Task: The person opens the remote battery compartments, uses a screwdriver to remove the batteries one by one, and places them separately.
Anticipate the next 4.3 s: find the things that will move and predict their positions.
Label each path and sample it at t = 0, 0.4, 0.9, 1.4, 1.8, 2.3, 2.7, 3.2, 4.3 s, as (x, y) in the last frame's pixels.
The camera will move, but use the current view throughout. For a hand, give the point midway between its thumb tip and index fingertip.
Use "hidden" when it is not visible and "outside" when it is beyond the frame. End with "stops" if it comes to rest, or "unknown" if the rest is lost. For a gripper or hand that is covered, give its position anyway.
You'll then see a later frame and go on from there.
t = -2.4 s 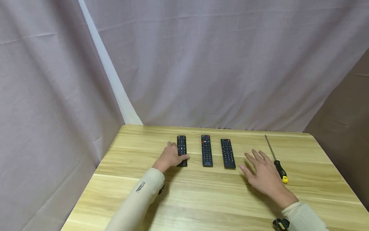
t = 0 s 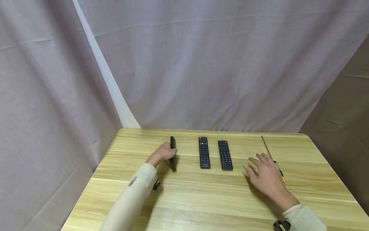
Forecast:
black remote control: (174, 153) (170, 155) (168, 155) (168, 152) (168, 152) (168, 152) (170, 151) (176, 151) (184, 152)
black battery cover: hidden (171, 167) (170, 166) (172, 164) (173, 164) (174, 164) (177, 163) (183, 163) (192, 164)
left hand: (182, 151) (177, 151) (174, 150) (174, 145) (174, 144) (174, 145) (176, 145) (182, 144) (190, 145)
right hand: (252, 161) (254, 163) (253, 163) (252, 163) (251, 165) (247, 165) (243, 163) (232, 161) (209, 158)

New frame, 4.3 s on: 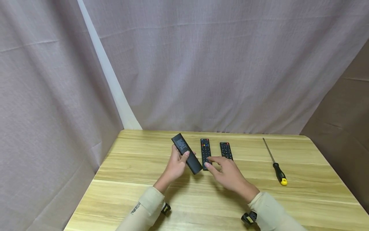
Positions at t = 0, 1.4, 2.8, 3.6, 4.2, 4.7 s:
right hand: (212, 160) (202, 164) stops

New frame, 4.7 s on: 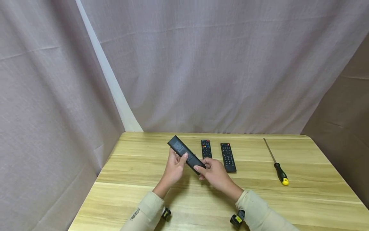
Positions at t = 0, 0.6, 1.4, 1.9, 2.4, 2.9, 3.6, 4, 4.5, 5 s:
black remote control: (186, 155) (186, 155) (179, 154) (175, 154) (167, 153) (165, 154) (165, 155) (163, 155) stops
black battery cover: (197, 164) (196, 165) (197, 164) (199, 164) (201, 167) (197, 170) (192, 177) (190, 176) (189, 176) (187, 171)
blue battery: hidden hidden hidden (184, 164) (177, 163) (174, 164) (174, 165) stops
left hand: (192, 149) (191, 150) (186, 150) (181, 150) (172, 149) (171, 151) (170, 151) stops
right hand: (202, 166) (202, 166) (202, 164) (205, 163) (204, 168) (201, 171) (196, 179) (194, 181) (196, 183) (194, 177)

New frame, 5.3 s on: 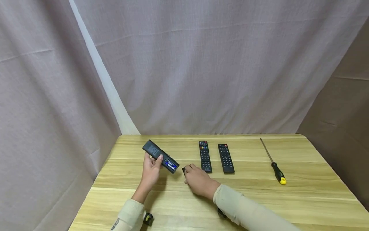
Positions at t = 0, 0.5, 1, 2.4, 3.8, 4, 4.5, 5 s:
right hand: (192, 177) (192, 175) (192, 173) (192, 170) (236, 167) (248, 164) (275, 162) (277, 165)

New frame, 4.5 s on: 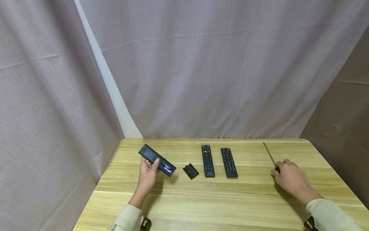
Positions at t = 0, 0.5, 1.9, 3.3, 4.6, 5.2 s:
black remote control: (157, 160) (157, 160) (158, 160) (163, 153) (163, 153) (162, 150)
screwdriver with black and yellow handle: (277, 169) (277, 169) (273, 164) (223, 176) (213, 178) (208, 177)
blue battery: (167, 169) (167, 170) (168, 169) (174, 160) (175, 161) (174, 158)
left hand: (163, 157) (162, 156) (163, 156) (167, 149) stops
right hand: (279, 167) (281, 169) (278, 163) (229, 176) (221, 177) (219, 178)

